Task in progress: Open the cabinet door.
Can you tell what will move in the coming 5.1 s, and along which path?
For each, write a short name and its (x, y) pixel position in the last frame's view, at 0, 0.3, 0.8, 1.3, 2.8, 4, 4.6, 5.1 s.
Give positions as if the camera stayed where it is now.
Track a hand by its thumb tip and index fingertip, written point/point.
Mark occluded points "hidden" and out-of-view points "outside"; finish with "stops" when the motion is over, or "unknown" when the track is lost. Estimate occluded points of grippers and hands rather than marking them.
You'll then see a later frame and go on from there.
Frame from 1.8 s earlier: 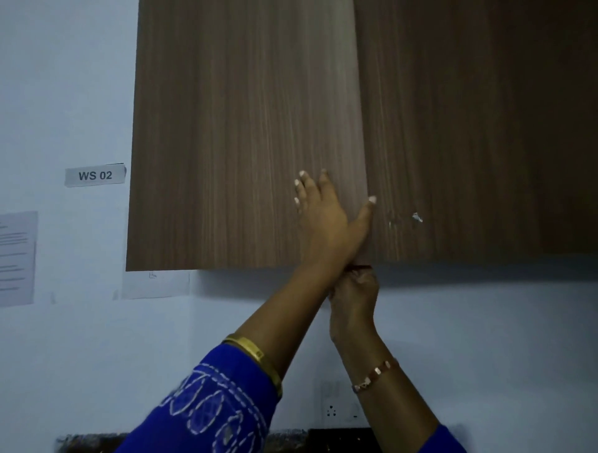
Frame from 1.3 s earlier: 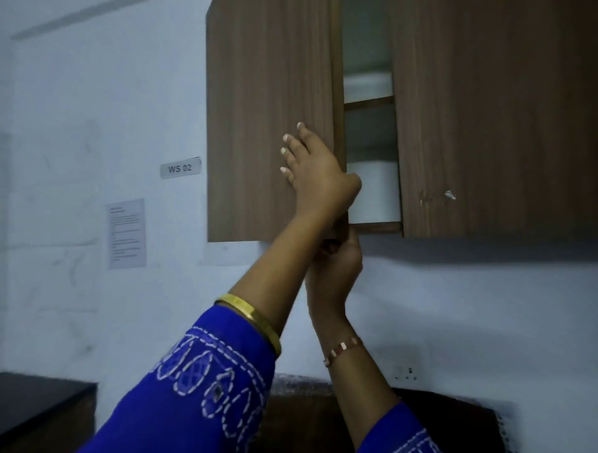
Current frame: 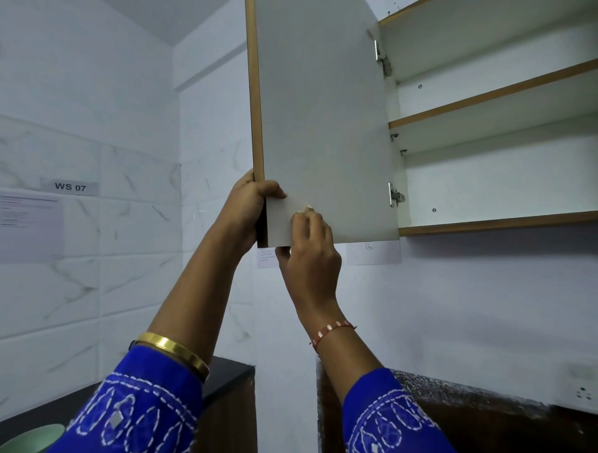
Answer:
wooden cabinet door with white inner face: (322, 121) (332, 118) (394, 106) (394, 106) hidden hidden hidden hidden
left hand: (284, 191)/(284, 175) (286, 187)/(278, 173) (472, 198)/(454, 138) outside outside unknown
right hand: (279, 256)/(297, 224) (304, 260)/(307, 231) (485, 267)/(491, 229) outside outside unknown

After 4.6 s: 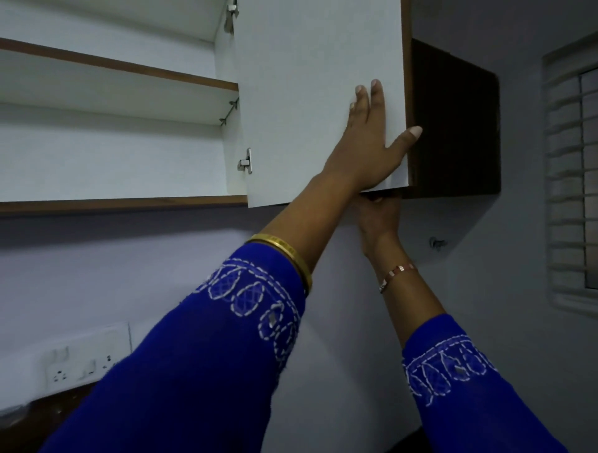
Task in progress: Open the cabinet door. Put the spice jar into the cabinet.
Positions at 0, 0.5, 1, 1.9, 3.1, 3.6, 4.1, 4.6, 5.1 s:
wooden cabinet door with white scuff mark: (322, 98) (307, 111) (307, 111) hidden hidden hidden hidden hidden hidden
left hand: (412, 130)/(370, 84) (267, 226)/(261, 193) outside outside unknown
right hand: (346, 190)/(366, 173) (283, 239)/(296, 224) (29, 382)/(72, 339) outside unknown

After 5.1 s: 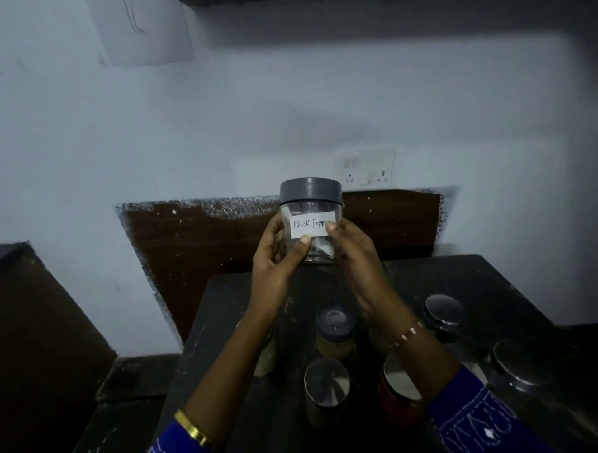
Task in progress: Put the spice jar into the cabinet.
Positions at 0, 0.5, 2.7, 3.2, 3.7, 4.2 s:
black pepper jar with grey lid: (311, 219) outside outside outside stops
left hand: (311, 242)/(290, 213) outside outside outside (249, 91)/(267, 78) (280, 311)/(291, 298)
right hand: (325, 224)/(317, 216) outside outside outside (281, 90)/(273, 80) (316, 310)/(312, 298)

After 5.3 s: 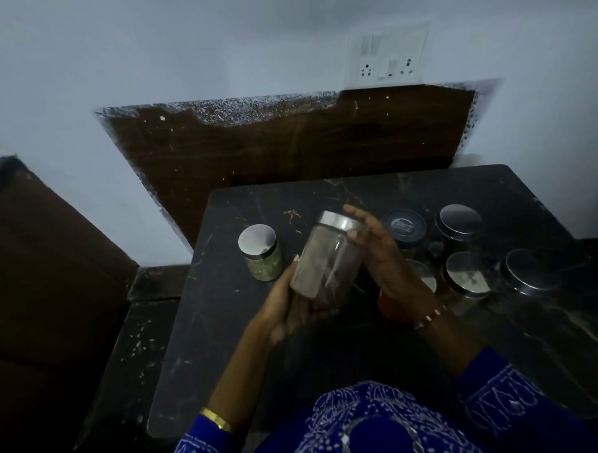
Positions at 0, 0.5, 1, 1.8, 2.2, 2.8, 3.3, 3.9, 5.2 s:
cinnamon jar with silver lid: (329, 260) (347, 237) (345, 200) hidden hidden outside outside outside hidden
left hand: (299, 259)/(329, 265) (315, 242)/(323, 230) (314, 212)/(329, 209) unknown
right hand: (344, 234)/(341, 209) (356, 222)/(360, 214) (357, 202)/(351, 181) unknown

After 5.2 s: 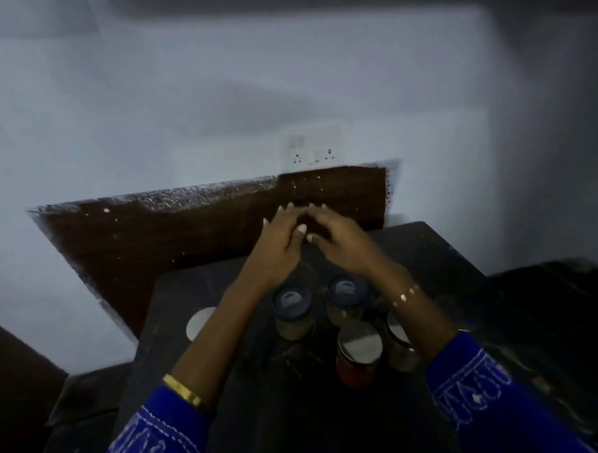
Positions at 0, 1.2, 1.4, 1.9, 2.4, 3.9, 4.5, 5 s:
red chilli powder jar with silver lid: (358, 354) (334, 334) (325, 318) (293, 284) (314, 142) outside outside outside
left hand: (301, 225)/(303, 205) (304, 328)/(318, 328) (297, 318)/(322, 323) (274, 294)/(289, 286) (291, 163)/(287, 150) outside unknown
right hand: (309, 237)/(304, 207) (348, 316)/(346, 283) (346, 291)/(339, 271) (313, 295)/(313, 278) (325, 166)/(328, 136) outside unknown

